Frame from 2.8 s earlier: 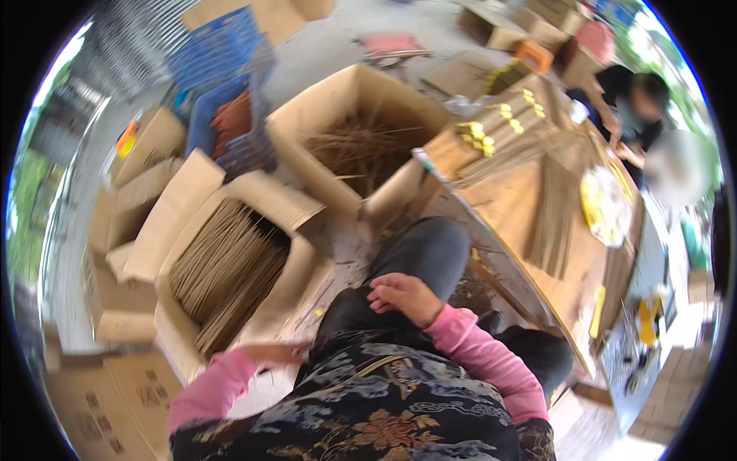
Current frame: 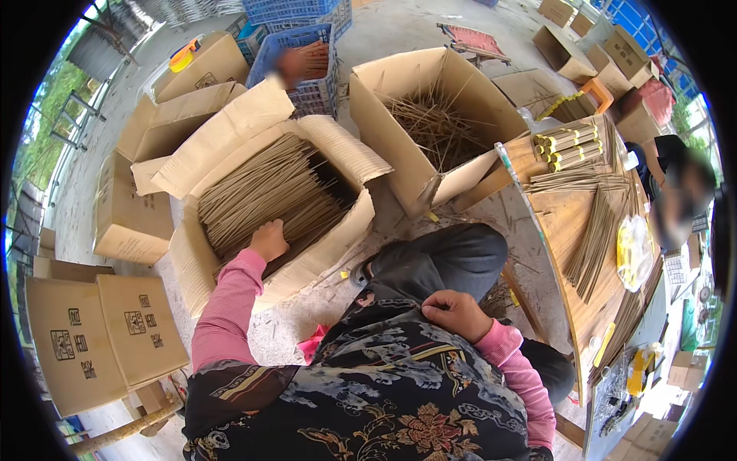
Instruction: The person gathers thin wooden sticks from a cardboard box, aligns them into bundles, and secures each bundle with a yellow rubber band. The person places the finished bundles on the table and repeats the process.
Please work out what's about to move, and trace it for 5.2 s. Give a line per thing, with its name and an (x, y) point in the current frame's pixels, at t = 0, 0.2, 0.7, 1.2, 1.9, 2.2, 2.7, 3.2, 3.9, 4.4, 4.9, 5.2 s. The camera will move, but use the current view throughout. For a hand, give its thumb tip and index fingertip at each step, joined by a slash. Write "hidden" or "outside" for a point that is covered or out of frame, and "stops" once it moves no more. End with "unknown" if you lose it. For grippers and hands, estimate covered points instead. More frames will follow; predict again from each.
large bundle of thin wooden sticks: hidden hidden (294, 228) (274, 207) (429, 210) (448, 243) (400, 212) (390, 202) (416, 154) (506, 142) (659, 236) (649, 244)
loose pile of thin wooden sticks: (592, 244) (592, 244) (592, 244) (592, 244) (592, 244) (592, 244) (592, 244) (602, 242) (613, 213) (650, 266) stops
left hand: (283, 246)/(276, 230) (283, 248)/(278, 231) (279, 251)/(281, 225) (270, 231)/(269, 202) (432, 234)/(447, 203) (451, 263)/(461, 242) (398, 236)/(418, 212) (394, 211)/(412, 190) (410, 180)/(425, 159) (531, 129)/(543, 110) (660, 266)/(671, 231) (652, 283)/(661, 261)
right hand: (426, 311)/(425, 309) (427, 312)/(426, 309) (429, 311)/(427, 308) (429, 310)/(427, 308) (488, 237)/(493, 221) (478, 240)/(486, 229) (518, 202)/(523, 191) (587, 246)/(609, 259) (546, 198)/(564, 204) (566, 222)/(567, 222) (605, 287)/(627, 265) (608, 260)/(620, 255)

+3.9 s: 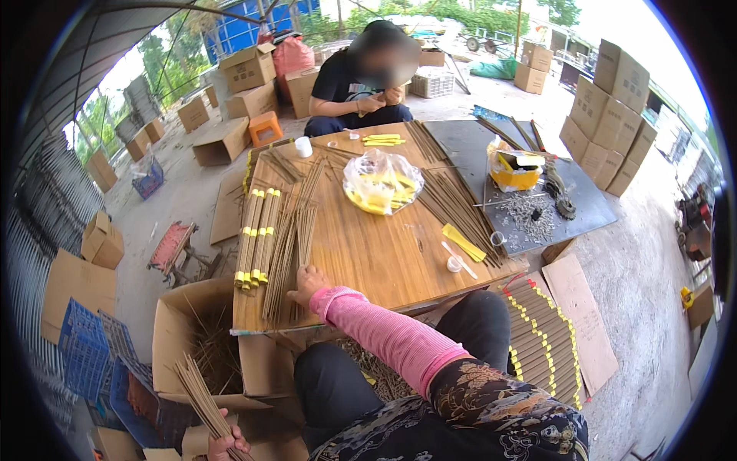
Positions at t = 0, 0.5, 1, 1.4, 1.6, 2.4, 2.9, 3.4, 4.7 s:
large bundle of thin wooden sticks: (214, 421) (199, 388) (317, 217) (343, 207) (344, 224) (354, 226) (357, 226) (366, 229) (349, 222)
loose pile of thin wooden sticks: (296, 259) (333, 259) stops
left hand: (229, 437)/(222, 410) (189, 370)/(183, 331) (349, 223)/(316, 190) (382, 219)/(359, 200) (384, 222)/(358, 195) (367, 197)/(352, 157) (368, 195)/(356, 165) (367, 193)/(363, 191) (355, 194)/(352, 188)
right hand: (293, 291)/(306, 267) (319, 279)/(323, 270) (359, 304)/(354, 250) (352, 261)/(355, 237) (350, 268)/(353, 241) (362, 247)/(347, 233) (368, 235)/(351, 224) (385, 234)/(366, 226) (383, 263)/(381, 238)

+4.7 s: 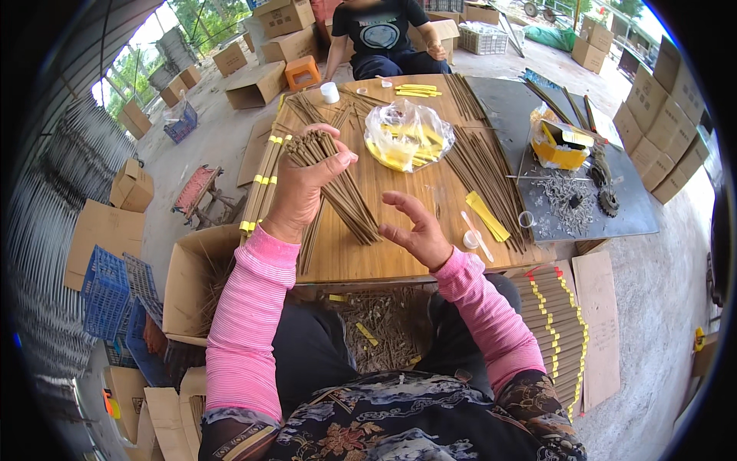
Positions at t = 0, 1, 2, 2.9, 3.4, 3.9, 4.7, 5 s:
large bundle of thin wooden sticks: (336, 184) (248, 168) (331, 187) (326, 283) (328, 281) (331, 291) stops
left hand: (345, 153)/(342, 145) (205, 118)/(204, 113) (345, 168)/(342, 160) (326, 261)/(324, 243) (322, 282)/(333, 249) (319, 291)/(339, 251) (320, 283)/(330, 256) (320, 281)/(337, 262)
right hand: (384, 231)/(386, 201) (363, 244)/(359, 232) (353, 254)/(353, 214) (343, 340)/(338, 323) (357, 319)/(345, 315) (362, 315)/(340, 312) (356, 321)/(343, 310) (361, 315)/(344, 315)

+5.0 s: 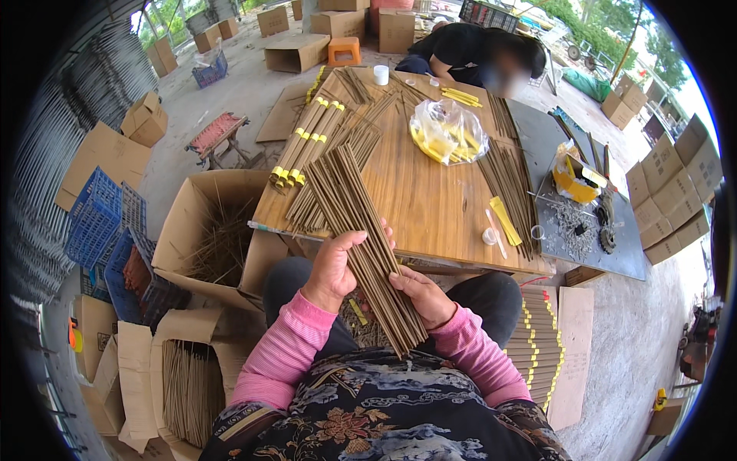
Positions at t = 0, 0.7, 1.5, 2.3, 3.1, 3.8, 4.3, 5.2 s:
large bundle of thin wooden sticks: (365, 250) (361, 255) (361, 254) (359, 257) (359, 259) (354, 262) (350, 261) (322, 246)
left hand: (363, 233)/(379, 221) (360, 242)/(376, 223) (359, 245)/(372, 227) (358, 244)/(372, 230) (361, 243)/(377, 238) (359, 243)/(360, 230) (356, 241)/(361, 232) (326, 225)/(326, 215)
right hand: (394, 274)/(374, 273) (391, 277)/(376, 279) (388, 279)/(374, 280) (386, 280)/(372, 284) (380, 282)/(362, 297) (373, 277)/(377, 276) (355, 224)/(361, 230) (320, 179)/(322, 160)

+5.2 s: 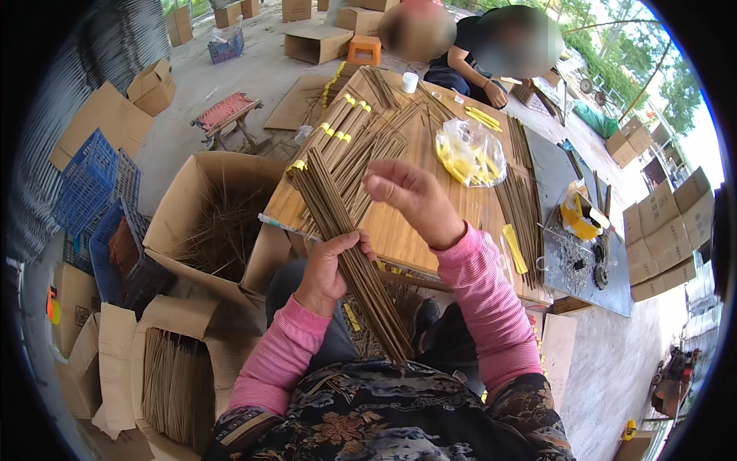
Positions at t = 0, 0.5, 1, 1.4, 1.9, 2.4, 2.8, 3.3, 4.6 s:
large bundle of thin wooden sticks: (349, 256) (446, 145) (445, 179) (434, 156) (402, 187) (385, 211) (381, 216) (384, 245) (362, 241)
left hand: (357, 234)/(356, 223) (479, 180)/(473, 147) (474, 195)/(474, 171) (467, 168)/(464, 160) (421, 172)/(409, 161) (403, 199)/(399, 181) (402, 209)/(401, 213) (386, 213)/(389, 219) (353, 214)/(367, 214)
right hand: (369, 188)/(367, 167) (419, 204)/(448, 162) (417, 208)/(436, 179) (416, 219)/(429, 192) (404, 272)/(412, 259) (396, 297)/(399, 283) (395, 298)/(402, 284) (395, 293)/(390, 293) (383, 269)/(384, 272)

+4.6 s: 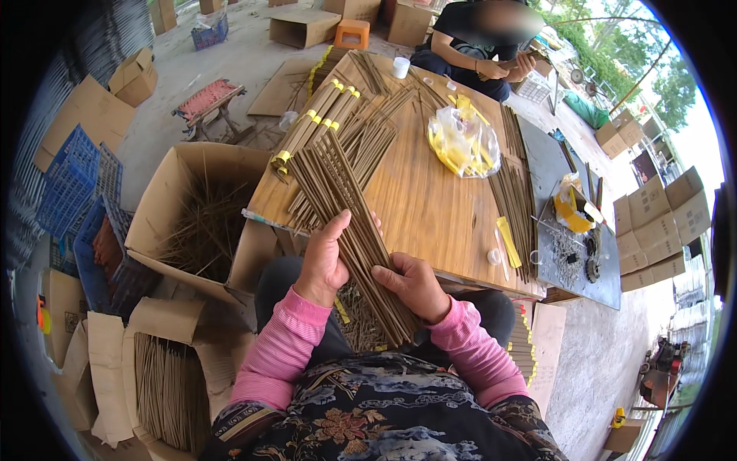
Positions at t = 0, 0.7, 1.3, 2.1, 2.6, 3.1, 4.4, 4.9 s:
large bundle of thin wooden sticks: (355, 240) (317, 234) (344, 191) (425, 177) (420, 193) (406, 212) (331, 180) (432, 172)
left hand: (345, 211)/(360, 210) (317, 205)/(317, 210) (364, 180)/(361, 180) (458, 187)/(453, 184) (436, 155)/(433, 163) (424, 189)/(422, 192) (339, 151)/(337, 159) (462, 183)/(453, 182)
right hand: (378, 270)/(378, 272) (378, 201)/(381, 215) (389, 204)/(386, 191) (405, 211)/(418, 187) (407, 269)/(407, 264) (400, 281)/(396, 268) (380, 206)/(375, 209) (408, 220)/(423, 194)

